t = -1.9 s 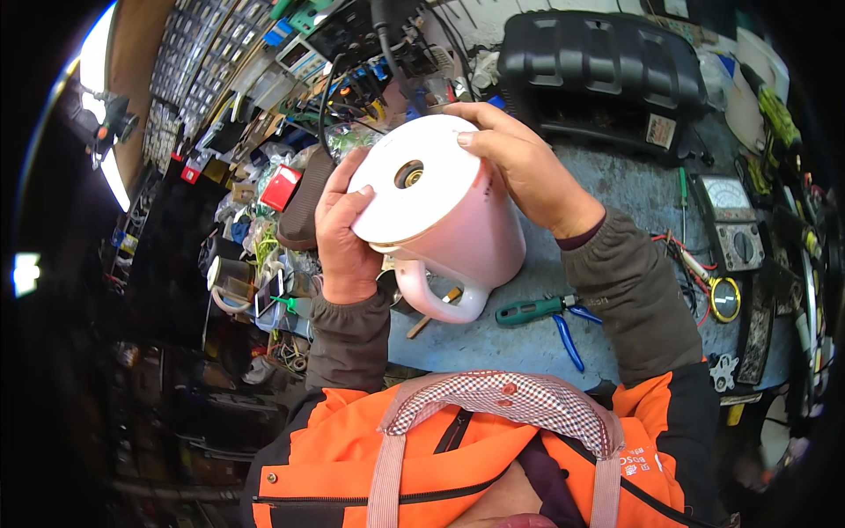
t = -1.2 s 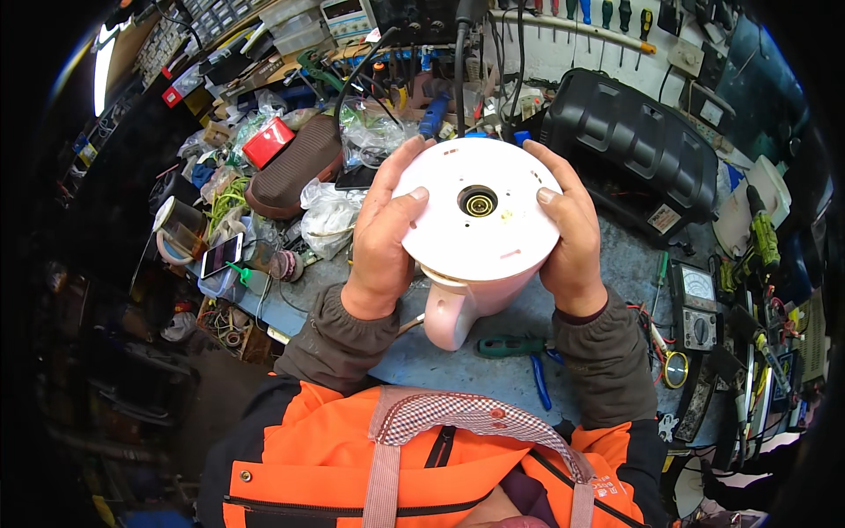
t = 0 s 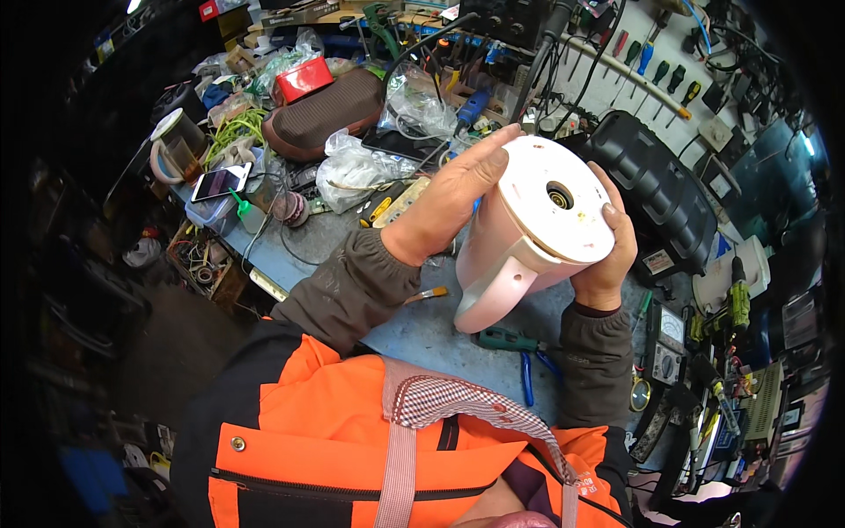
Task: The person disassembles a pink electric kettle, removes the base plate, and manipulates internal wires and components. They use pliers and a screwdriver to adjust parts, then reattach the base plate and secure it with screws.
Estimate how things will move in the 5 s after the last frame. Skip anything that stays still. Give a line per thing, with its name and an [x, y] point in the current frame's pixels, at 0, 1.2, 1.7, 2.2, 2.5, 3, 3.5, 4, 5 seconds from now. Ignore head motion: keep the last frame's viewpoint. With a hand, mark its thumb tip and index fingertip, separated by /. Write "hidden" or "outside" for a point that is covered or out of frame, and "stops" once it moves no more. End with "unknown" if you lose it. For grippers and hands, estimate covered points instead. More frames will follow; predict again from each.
pink electric kettle: [535, 224] [543, 230] [528, 230] [529, 232] [528, 230] [524, 228] [541, 224] [533, 246] [526, 299]
left hand: [498, 147]/[515, 131] [556, 295]/[513, 145] [539, 334]/[521, 296] [545, 332]/[523, 305] [547, 332]/[522, 306] [545, 332]/[524, 308] [510, 175]/[522, 143] [482, 217]/[495, 155] [447, 300]/[465, 207]
right hand: [610, 205]/[587, 163] [545, 265]/[552, 151] [558, 252]/[568, 154] [562, 254]/[570, 158] [562, 253]/[569, 156] [558, 271]/[566, 165] [587, 178]/[602, 148] [601, 256]/[596, 193] [592, 329]/[599, 239]

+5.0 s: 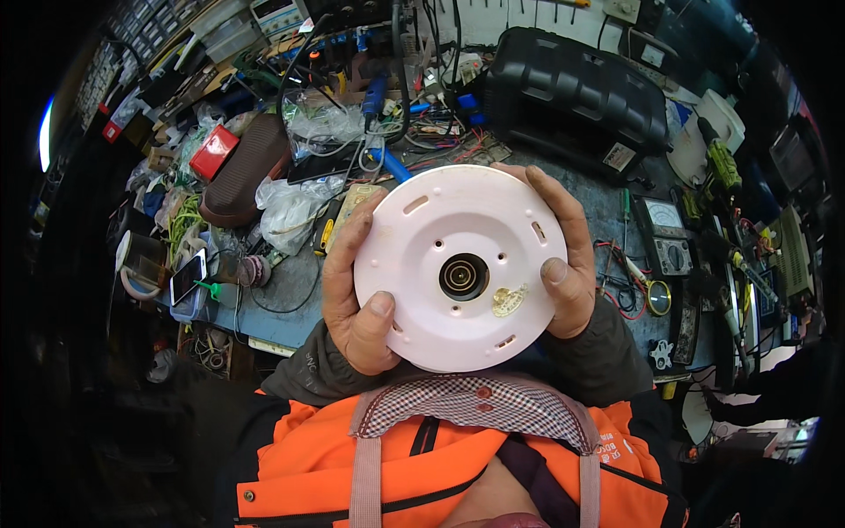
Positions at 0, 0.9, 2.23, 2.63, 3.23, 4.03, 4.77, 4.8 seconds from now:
pink electric kettle: [461, 269] [496, 200] [499, 198] [488, 236] [484, 269] [483, 273] [492, 262] [493, 262]
left hand: [385, 303]/[363, 209] [425, 192]/[421, 149] [434, 169]/[444, 122] [410, 244]/[413, 171] [408, 294]/[397, 216] [399, 284]/[392, 205] [430, 279]/[405, 183] [433, 278]/[407, 182]
right hand: [546, 270]/[518, 171] [574, 199]/[565, 144] [580, 177]/[555, 124] [564, 240]/[550, 150] [564, 285]/[546, 175] [556, 299]/[550, 189] [565, 264]/[541, 166] [566, 260]/[542, 164]

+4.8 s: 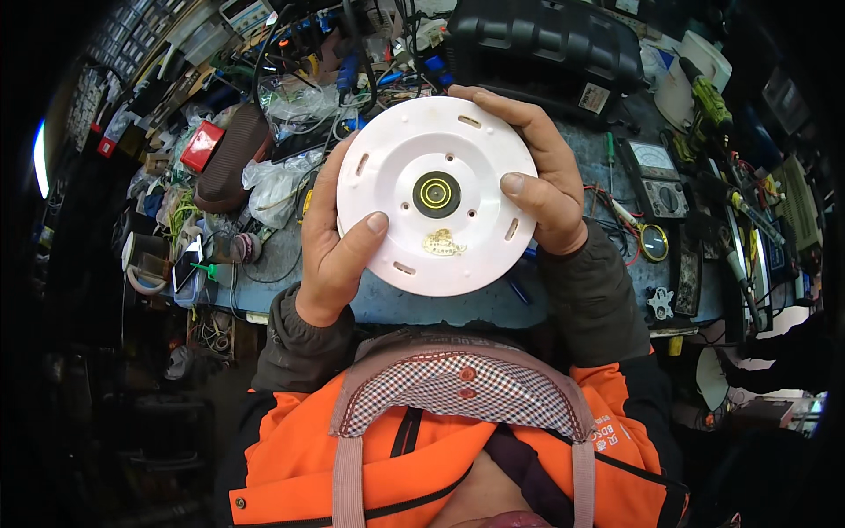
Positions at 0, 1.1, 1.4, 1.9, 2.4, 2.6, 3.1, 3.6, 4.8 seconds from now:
pink electric kettle: [437, 197] [439, 181] [440, 183] [442, 178] [436, 188] [434, 196] [431, 136] [444, 142] [445, 131]
left hand: [378, 219]/[354, 137] [396, 180]/[387, 129] [404, 175]/[393, 137] [413, 158]/[404, 128] [405, 174]/[393, 137] [400, 185]/[387, 140] [393, 99]/[394, 99] [405, 71]/[410, 84] [423, 63]/[422, 78]
right hand: [512, 186]/[472, 94] [473, 201]/[458, 187] [481, 200]/[465, 192] [482, 195]/[468, 188] [493, 174]/[483, 97] [495, 182]/[476, 104] [587, 104]/[582, 94] [600, 99]/[594, 91] [417, 279]/[417, 263]

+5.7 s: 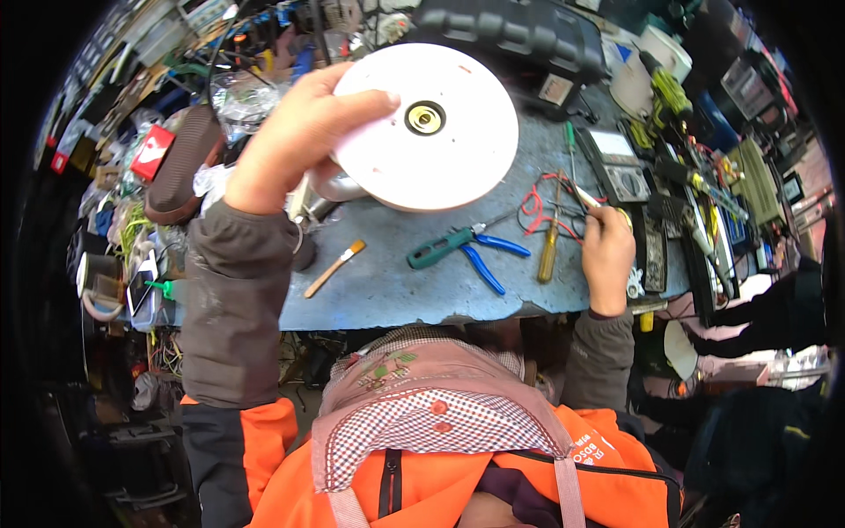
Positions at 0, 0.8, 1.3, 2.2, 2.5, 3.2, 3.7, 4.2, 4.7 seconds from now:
pink electric kettle: [422, 129] [440, 177] [439, 172] [429, 145] [418, 138] [433, 145] [432, 145] [431, 146] [422, 138]
green-handled screwdriver: [449, 244] [449, 244] [449, 244] [433, 244] [488, 284] [608, 87] [589, 83] [553, 32] [556, 62]
small screw: hidden [462, 151] [464, 143] [440, 114] [440, 114] [440, 114] [440, 114] [443, 120] [434, 114]
left hand: [389, 96]/[388, 83] [415, 151]/[405, 104] [415, 148]/[406, 104] [398, 118]/[391, 93] [387, 111]/[382, 92] [402, 117]/[394, 94] [403, 118]/[396, 94] [403, 118]/[396, 96] [395, 117]/[391, 93]
right hand: [589, 214]/[589, 210] [488, 148]/[476, 138] [482, 143]/[481, 135] [473, 239]/[454, 227] [508, 270]/[502, 252] [536, 99]/[730, 80] [519, 100]/[707, 76] [510, 70]/outside [518, 76]/outside

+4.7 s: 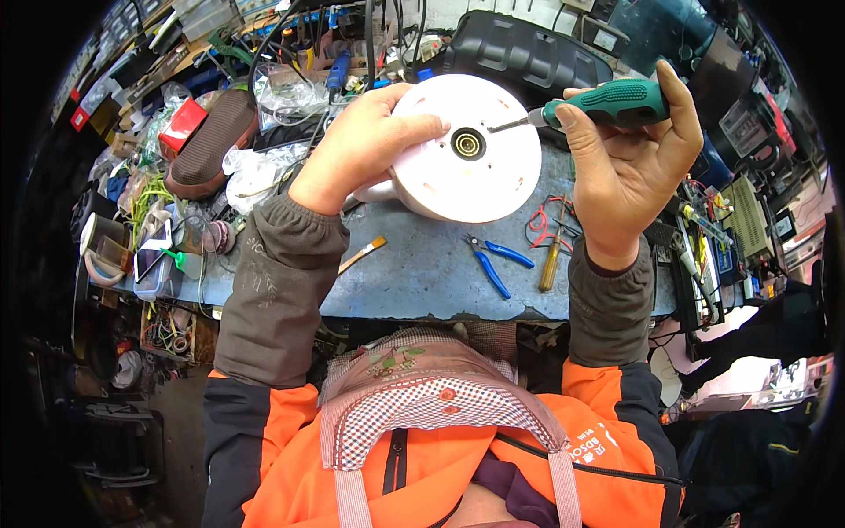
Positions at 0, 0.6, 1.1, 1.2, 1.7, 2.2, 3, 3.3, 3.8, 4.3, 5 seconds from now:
green-handled screwdriver: [594, 107] [593, 97] [598, 95] [602, 98] [622, 106] [624, 108] [624, 108] [619, 101] [601, 104] [591, 88] [538, 44]
small screw: [488, 129] [485, 122] [479, 118] [481, 120] [490, 120] [493, 121] [493, 122] [495, 123] [492, 125] [483, 118] [466, 113]
left hand: [447, 128]/[440, 108] [444, 123]/[439, 90] [433, 125]/[472, 113] [437, 127]/[475, 116] [442, 128]/[480, 117] [443, 129]/[483, 118] [444, 129]/[483, 119] [445, 130]/[485, 121] [442, 128]/[482, 116] [433, 120]/[438, 68] [424, 118]/[428, 69]
right hand: [558, 111]/[659, 65] [573, 88]/[654, 57] [570, 82]/[646, 55] [573, 87]/[652, 59] [588, 93]/[672, 72] [590, 95]/[671, 73] [590, 94]/[670, 72] [585, 90]/[665, 61] [557, 108]/[630, 54] [545, 85]/[597, 14] [512, 63]/outside

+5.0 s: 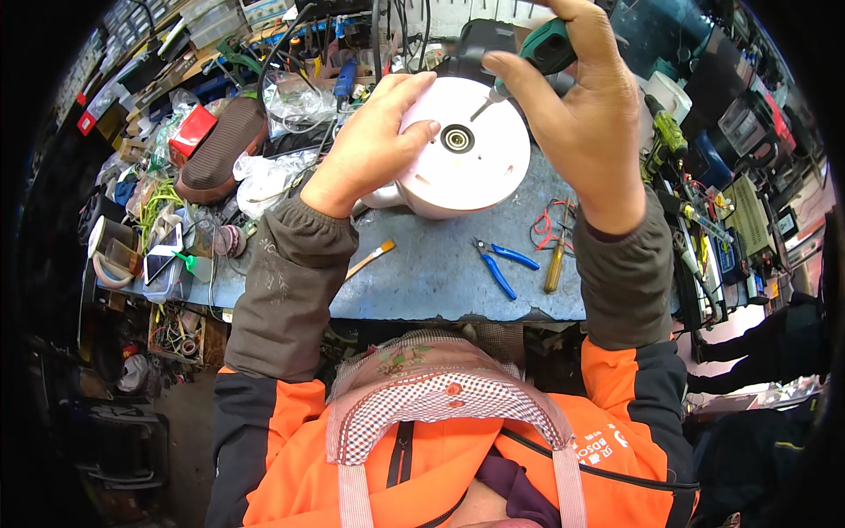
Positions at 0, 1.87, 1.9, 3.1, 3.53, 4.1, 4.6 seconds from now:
pink electric kettle: [458, 149] [448, 151] [448, 150] [448, 148] [448, 149] [443, 151] [482, 191]
green-handled screwdriver: [537, 55] [485, 41] [480, 40] [477, 40] [486, 39] [510, 59] [640, 267]
small screw: [471, 120] [462, 119] [462, 118] [460, 117] [453, 119] [455, 125] hidden
left hand: [431, 126]/[434, 78] [424, 122]/[426, 80] [423, 122]/[425, 79] [423, 123]/[424, 79] [422, 127]/[423, 80] [417, 133]/[401, 83] [473, 202]/[449, 156]
right hand: [514, 73]/outside [476, 62]/outside [472, 62]/outside [475, 59]/outside [472, 63]/outside [485, 82]/outside [655, 266]/[676, 279]

